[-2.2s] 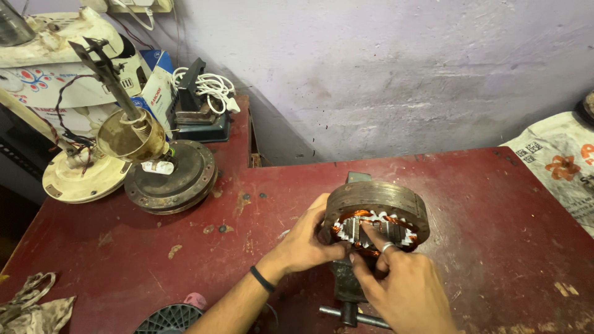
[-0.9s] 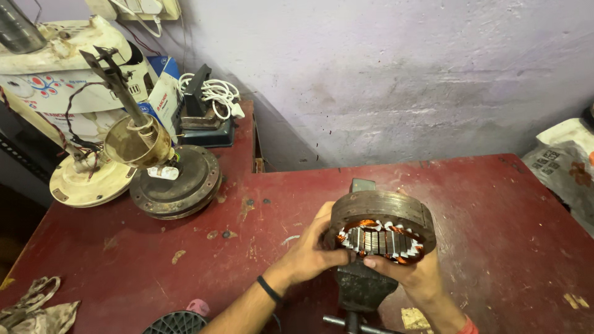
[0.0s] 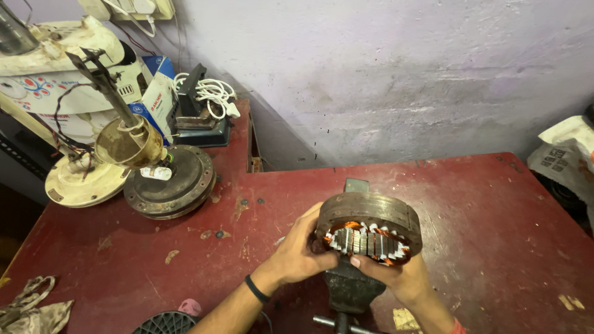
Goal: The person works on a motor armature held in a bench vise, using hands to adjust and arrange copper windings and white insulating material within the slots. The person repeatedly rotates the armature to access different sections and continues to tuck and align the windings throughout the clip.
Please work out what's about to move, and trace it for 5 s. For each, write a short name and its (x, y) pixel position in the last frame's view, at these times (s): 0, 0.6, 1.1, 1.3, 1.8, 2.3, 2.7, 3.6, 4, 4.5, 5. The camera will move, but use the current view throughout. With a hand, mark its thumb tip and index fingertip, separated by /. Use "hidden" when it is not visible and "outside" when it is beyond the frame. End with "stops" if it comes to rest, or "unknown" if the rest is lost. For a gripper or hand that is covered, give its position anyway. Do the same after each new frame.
left hand: (332, 259)/(348, 208) (330, 259)/(347, 208) (333, 263)/(345, 207) (334, 263)/(345, 205) (331, 265)/(335, 214) (320, 274)/(309, 263) (311, 271)/(305, 277) (299, 292)/(283, 300) (309, 297)/(289, 303) (318, 272)/(302, 286) (307, 278)/(292, 292)

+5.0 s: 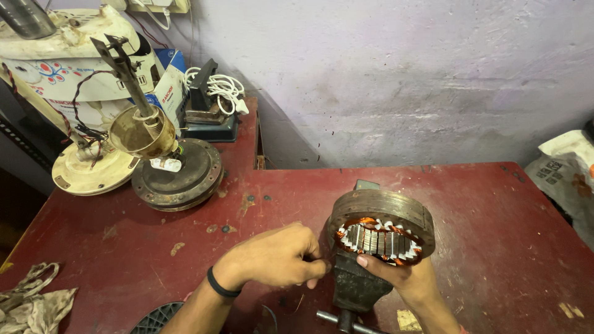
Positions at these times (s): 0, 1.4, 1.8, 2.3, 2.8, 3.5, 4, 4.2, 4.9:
left hand: (321, 269)/(304, 283) (346, 258)/(356, 209) (345, 259)/(359, 211) (350, 264)/(355, 207) (356, 262)/(358, 214) (347, 253)/(357, 208) (351, 258)/(358, 213) stops
right hand: (362, 259)/(368, 241) (362, 258)/(367, 237) (361, 261)/(366, 236) (366, 259)/(369, 225) (364, 257)/(377, 228) (361, 257)/(373, 229) (355, 307)/(366, 275) (355, 298)/(366, 268) (378, 259)/(388, 231)

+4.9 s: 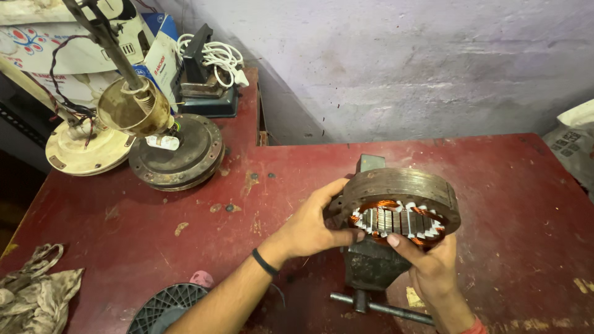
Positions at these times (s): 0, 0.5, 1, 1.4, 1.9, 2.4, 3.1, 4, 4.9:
thin copper wire strand: hidden hidden hidden hidden hidden hidden (368, 259) hidden (445, 275)
right hand: (391, 240)/(402, 211) (391, 244)/(403, 209) (363, 274)/(375, 246) (353, 266)/(369, 242) (344, 283)/(346, 266) (303, 298)/(297, 254) (443, 313)/(447, 317) (460, 294)/(465, 288) (461, 287)/(458, 286)

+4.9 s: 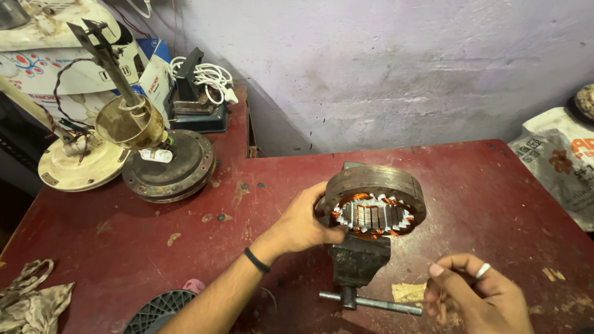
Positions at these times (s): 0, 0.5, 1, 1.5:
thin copper wire strand: (422, 260) (397, 250) (358, 244) (358, 242)
right hand: (437, 269)/(435, 269) (406, 251)/(408, 260) (416, 293)/(422, 279) (365, 251)/(365, 243)

